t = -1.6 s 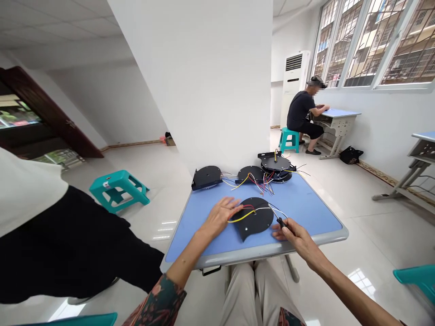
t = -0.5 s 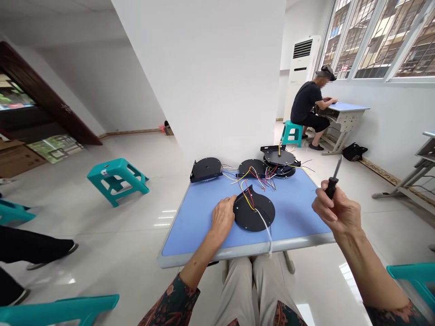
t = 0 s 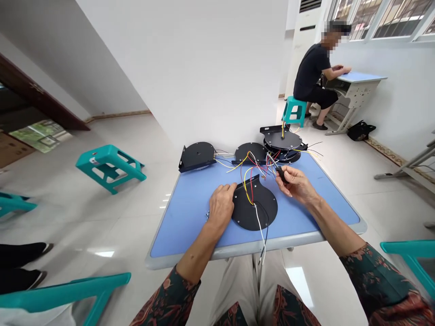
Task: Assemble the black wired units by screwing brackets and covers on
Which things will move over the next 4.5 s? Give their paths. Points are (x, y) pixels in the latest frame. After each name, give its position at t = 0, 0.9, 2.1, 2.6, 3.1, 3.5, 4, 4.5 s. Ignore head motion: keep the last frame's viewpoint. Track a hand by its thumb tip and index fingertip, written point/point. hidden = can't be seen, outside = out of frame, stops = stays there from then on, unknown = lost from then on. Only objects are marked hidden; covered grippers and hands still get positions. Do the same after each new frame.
black wired unit with bracket: (254, 205) (253, 198) (255, 205) (257, 203) (263, 198) (262, 197) (250, 203) (256, 204)
black-handled screwdriver: (279, 169) (281, 166) (279, 177) (277, 187) (212, 203) (213, 207) (246, 190) (297, 202)
left hand: (226, 195)/(236, 187) (273, 217)/(275, 204) (275, 233)/(278, 214) (277, 231)/(280, 213) (276, 234)/(283, 221) (276, 233)/(283, 214) (277, 233)/(281, 220) (276, 232)/(282, 214)
right hand: (282, 173)/(277, 176) (284, 167)/(281, 173) (269, 177)/(263, 179) (258, 191)/(255, 191) (215, 203)/(211, 206) (219, 204)/(217, 208) (237, 196)/(235, 197) (285, 205)/(282, 205)

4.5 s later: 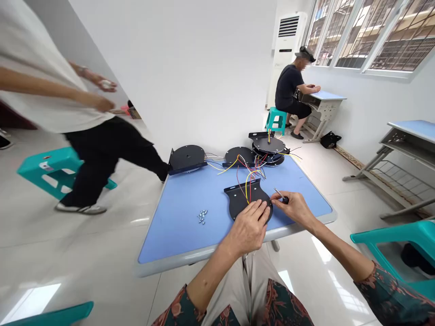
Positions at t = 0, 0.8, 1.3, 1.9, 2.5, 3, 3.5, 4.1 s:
black-handled screwdriver: (283, 197) (280, 201) (277, 207) (284, 203) (284, 200) (286, 199) (275, 200) (272, 197)

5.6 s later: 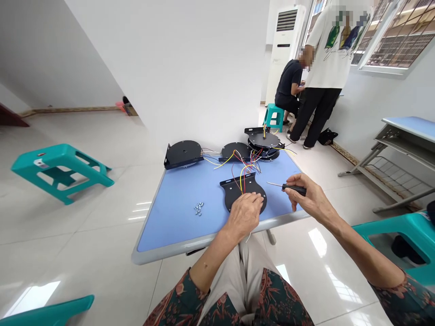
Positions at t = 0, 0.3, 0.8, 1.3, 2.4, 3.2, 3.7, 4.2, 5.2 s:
black-handled screwdriver: (288, 187) (287, 195) (288, 189) (281, 194) (289, 195) (287, 196) (283, 190) (280, 187) (272, 183)
left hand: (261, 204)/(265, 199) (260, 198)/(263, 197) (262, 196)/(264, 196) (263, 195)/(262, 196) (262, 195)/(264, 196) (262, 195)/(269, 190) (261, 195)/(270, 190) (261, 194)/(270, 190) (265, 193)/(266, 193)
right hand: (286, 189)/(286, 185) (282, 193)/(286, 196) (283, 188)/(286, 190) (277, 193)/(278, 194) (287, 193)/(288, 195) (284, 195)/(285, 197) (280, 190)/(281, 191) (275, 186)/(279, 188) (275, 181)/(270, 176)

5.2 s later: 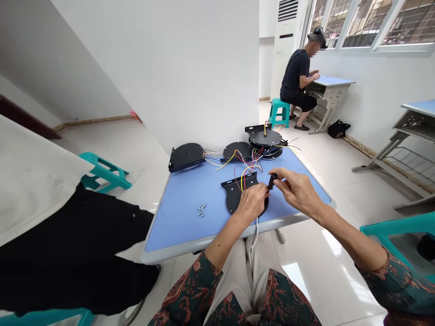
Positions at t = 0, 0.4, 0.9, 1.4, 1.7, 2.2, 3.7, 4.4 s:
right hand: (275, 181)/(269, 175) (271, 180)/(272, 179) (267, 179)/(272, 180) (266, 178)/(271, 177) (270, 178)/(268, 177) (271, 179)/(265, 176) (267, 178)/(265, 178) (264, 177)/(267, 180)

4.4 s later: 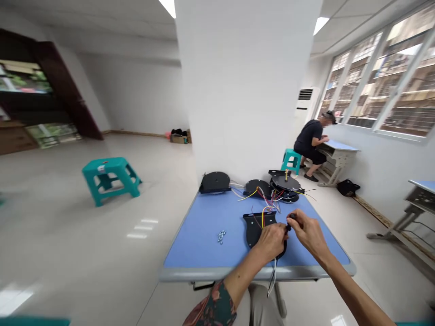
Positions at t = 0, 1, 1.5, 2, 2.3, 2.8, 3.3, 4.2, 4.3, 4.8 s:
black wired unit with bracket: (262, 232) (263, 225) (264, 222) (263, 228) (263, 232) (266, 234) (271, 235) stops
black-handled screwdriver: (290, 224) (240, 226) (225, 236) (282, 220) (317, 249) (304, 255) (310, 253) (302, 258) (301, 259) (303, 262)
right hand: (288, 218)/(289, 222) (237, 223)/(235, 228) (223, 240)/(226, 240) (272, 223)/(271, 224) (302, 248)/(304, 252) (292, 254)/(291, 258) (296, 250)/(295, 254) (292, 251)/(288, 255) (292, 252)/(288, 256) (294, 255)/(287, 256)

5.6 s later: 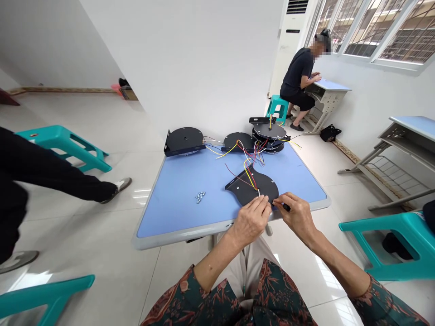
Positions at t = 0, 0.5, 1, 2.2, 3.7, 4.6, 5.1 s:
black-handled screwdriver: (285, 206) (299, 199) (298, 184) (286, 187) (282, 183) (285, 189) (288, 189)
left hand: (268, 210)/(271, 205) (267, 211)/(271, 205) (265, 212)/(274, 201) (270, 210)/(275, 203) (274, 199)/(276, 202) (275, 201)/(275, 202) (277, 202)/(277, 203)
right hand: (276, 201)/(273, 207) (284, 192)/(283, 193) (313, 158)/(298, 177) (285, 168)/(281, 184) (280, 182)/(277, 177) (278, 184)/(285, 189) (282, 188)/(289, 195)

